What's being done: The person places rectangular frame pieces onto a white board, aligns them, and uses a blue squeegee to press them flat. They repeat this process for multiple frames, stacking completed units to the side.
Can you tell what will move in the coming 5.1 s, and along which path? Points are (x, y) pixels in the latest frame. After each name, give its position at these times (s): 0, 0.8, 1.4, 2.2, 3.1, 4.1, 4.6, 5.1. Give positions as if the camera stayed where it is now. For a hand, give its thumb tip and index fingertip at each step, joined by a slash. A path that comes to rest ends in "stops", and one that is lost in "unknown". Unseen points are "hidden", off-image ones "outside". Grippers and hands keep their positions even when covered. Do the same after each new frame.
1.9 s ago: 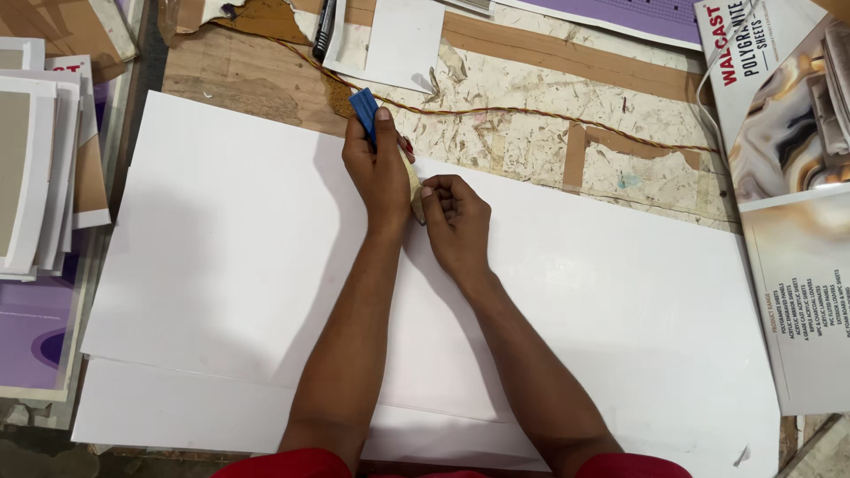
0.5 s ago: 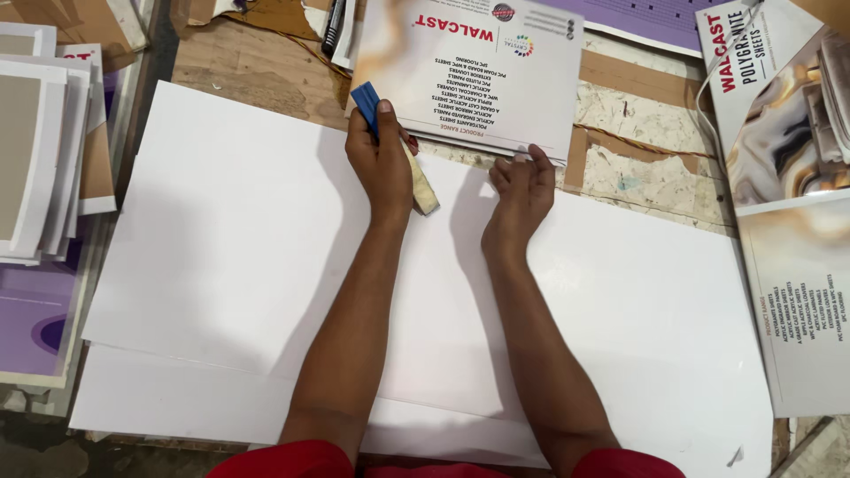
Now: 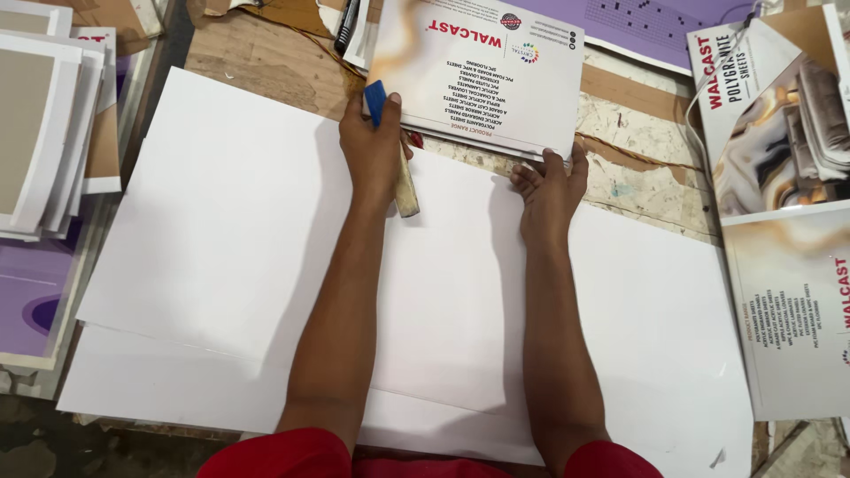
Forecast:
blue-tipped squeegee: (393, 149) (417, 157) (417, 158) outside (337, 350) (327, 329) (175, 276) (327, 311)
Walcast folding board cover: (475, 73) (518, 77) (567, 72) (358, 271) (362, 265) (368, 254) (378, 250) (385, 257)
left hand: (394, 94)/(388, 91) (452, 128)/(436, 142) (454, 128)/(444, 135) outside (337, 340)/(338, 300) (338, 317)/(336, 291) (197, 266)/(174, 234) (337, 295)/(333, 265)
right hand: (552, 155)/(573, 144) (596, 131)/(634, 135) (555, 124)/(566, 109) (318, 329)/(305, 303) (356, 318)/(351, 293) (359, 314)/(354, 292) (362, 309)/(358, 288) (378, 297)/(366, 281)

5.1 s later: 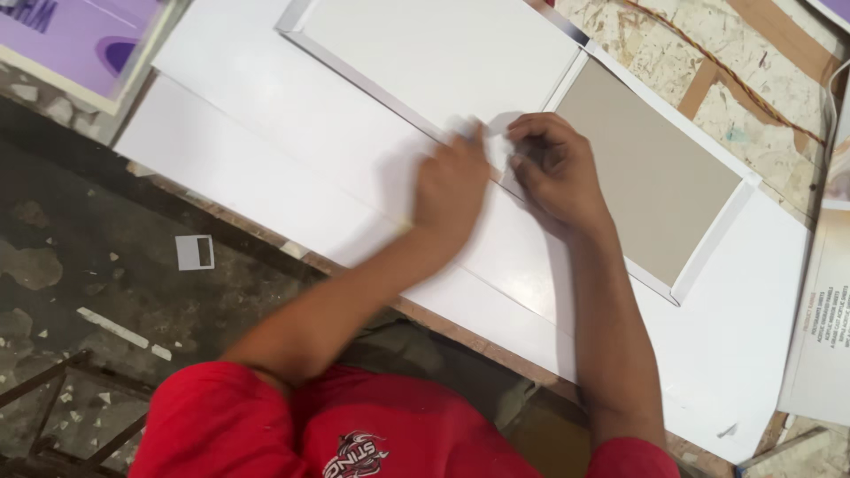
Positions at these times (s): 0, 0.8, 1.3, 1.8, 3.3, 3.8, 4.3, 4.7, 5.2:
blue-tipped squeegee: (445, 173) (287, 76) (249, 29) (215, 172) outside (289, 73) (254, 204) (272, 219) outside
Walcast folding board cover: (542, 119) (545, 125) (538, 120) (551, 198) (550, 186) (556, 190) (540, 196) (535, 194) (456, 163)
left hand: (462, 159)/(470, 126) (299, 52)/(299, 16) (287, 43)/(317, 37) (253, 174)/(281, 169) outside (330, 88)/(353, 85) (299, 201)/(314, 181) (296, 174)/(292, 162) outside
right hand: (513, 165)/(511, 141) (524, 158)/(522, 132) (462, 182)/(459, 138) (490, 273)/(493, 243) (394, 118)/(403, 66) (404, 118)/(405, 68) (500, 76)/(540, 45) (693, 242)/(744, 269) (581, 244)/(639, 238)

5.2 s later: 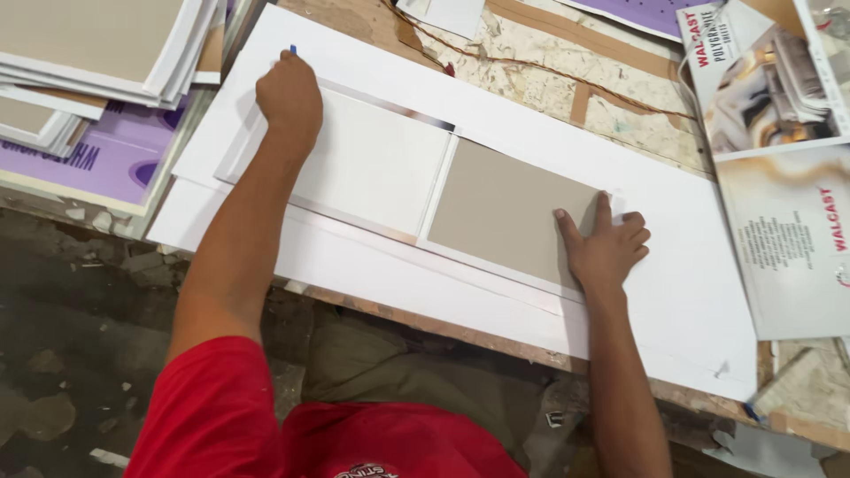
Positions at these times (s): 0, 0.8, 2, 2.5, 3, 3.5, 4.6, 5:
blue-tipped squeegee: (291, 93) (407, 135) (394, 134) (446, 146) (542, 156) (536, 201) (557, 134) (547, 214)
Walcast folding board cover: (436, 186) (432, 182) (367, 163) (377, 172) (385, 175) (380, 178) (396, 168) (390, 171)
left hand: (295, 80)/(282, 61) (416, 115)/(412, 113) (402, 114)/(398, 98) (457, 124)/(451, 119) (564, 159)/(568, 152) (558, 213)/(569, 210) (579, 138)/(588, 130) (567, 228)/(574, 228)
right hand: (556, 217)/(601, 200) (547, 222)/(598, 207) (561, 228)/(598, 216) (527, 281)/(562, 233) (535, 288)/(564, 242) (539, 283)/(585, 270) (553, 274)/(575, 255) (550, 271)/(596, 254)

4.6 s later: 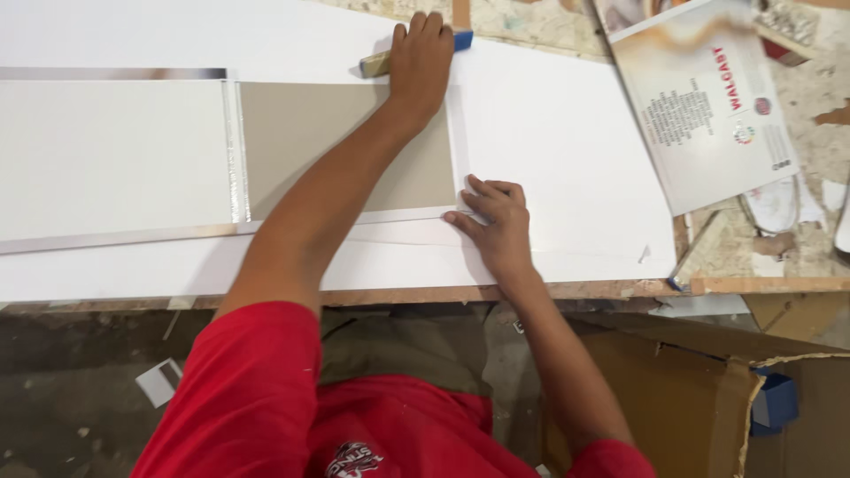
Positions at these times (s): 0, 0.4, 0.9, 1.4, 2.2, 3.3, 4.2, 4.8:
blue-tipped squeegee: (416, 54) (424, 154) (452, 191) (414, 215) (415, 212) (92, 232) (356, 228) (249, 118)
Walcast folding board cover: (236, 151) (226, 160) (245, 164) (250, 175) (242, 174) (225, 154) (208, 151) (204, 161)
left hand: (441, 53)/(448, 39) (450, 164)/(457, 161) (474, 207)/(477, 205) (429, 244)/(441, 247) (430, 253)/(436, 254) (113, 231)/(108, 222) (351, 223)/(347, 222) (256, 94)/(247, 88)
right hand: (446, 220)/(464, 192) (441, 218)/(482, 186) (465, 147)/(458, 117) (456, 144)/(451, 121) (449, 146)/(446, 126) (420, 133)/(448, 91) (411, 139)/(435, 95) (397, 153)/(402, 110)

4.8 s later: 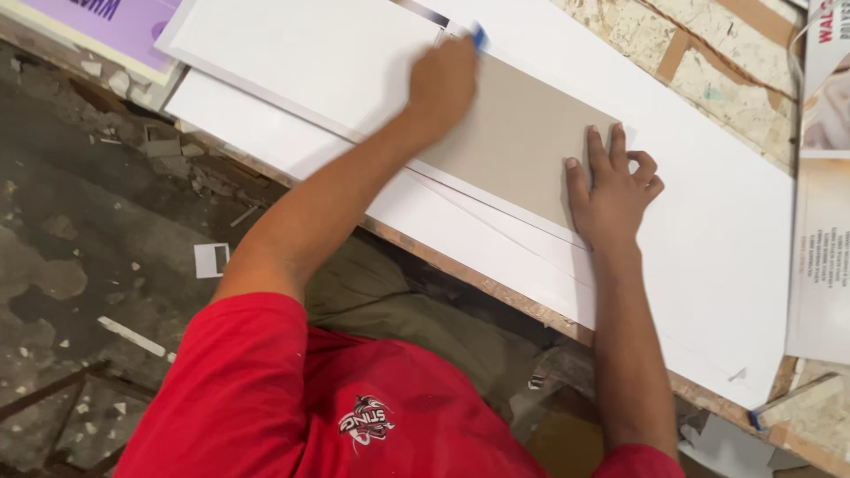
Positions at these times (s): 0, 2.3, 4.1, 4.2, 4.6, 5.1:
blue-tipped squeegee: (454, 73) (574, 225) stops
Walcast folding board cover: (405, 88) outside hidden outside outside outside
left hand: (469, 57)/(463, 49) outside unknown
right hand: (569, 161)/(591, 129) (768, 113)/(782, 110) (430, 192)/(440, 125) (424, 189)/(432, 131) (431, 172)/(430, 139) (444, 160)/(435, 146)

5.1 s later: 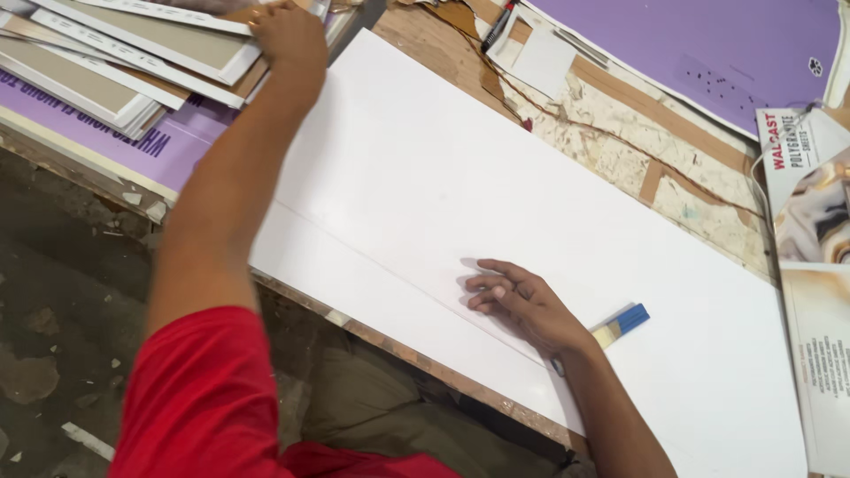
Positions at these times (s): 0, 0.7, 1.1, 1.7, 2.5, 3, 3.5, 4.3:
Walcast folding board cover: (179, 16) (195, 43) (231, 40) stops
Walcast folding board cover: hidden hidden hidden (525, 88) (531, 110) (507, 177) (485, 210) (517, 213)
left hand: (298, 28)/(286, 16) (266, 84)/(242, 47) (393, 124)/(386, 97) (408, 116)/(406, 117) (510, 143)/(501, 152) (450, 67)/(518, 83) (303, 160)/(352, 140) (664, 401)/(678, 372)
right hand: (492, 285)/(478, 266) (496, 292)/(479, 270) (498, 288)/(481, 266) (497, 278)/(480, 260) (580, 251)/(572, 245) (593, 249)/(630, 233) (624, 278)/(663, 264) (663, 294)/(689, 279)

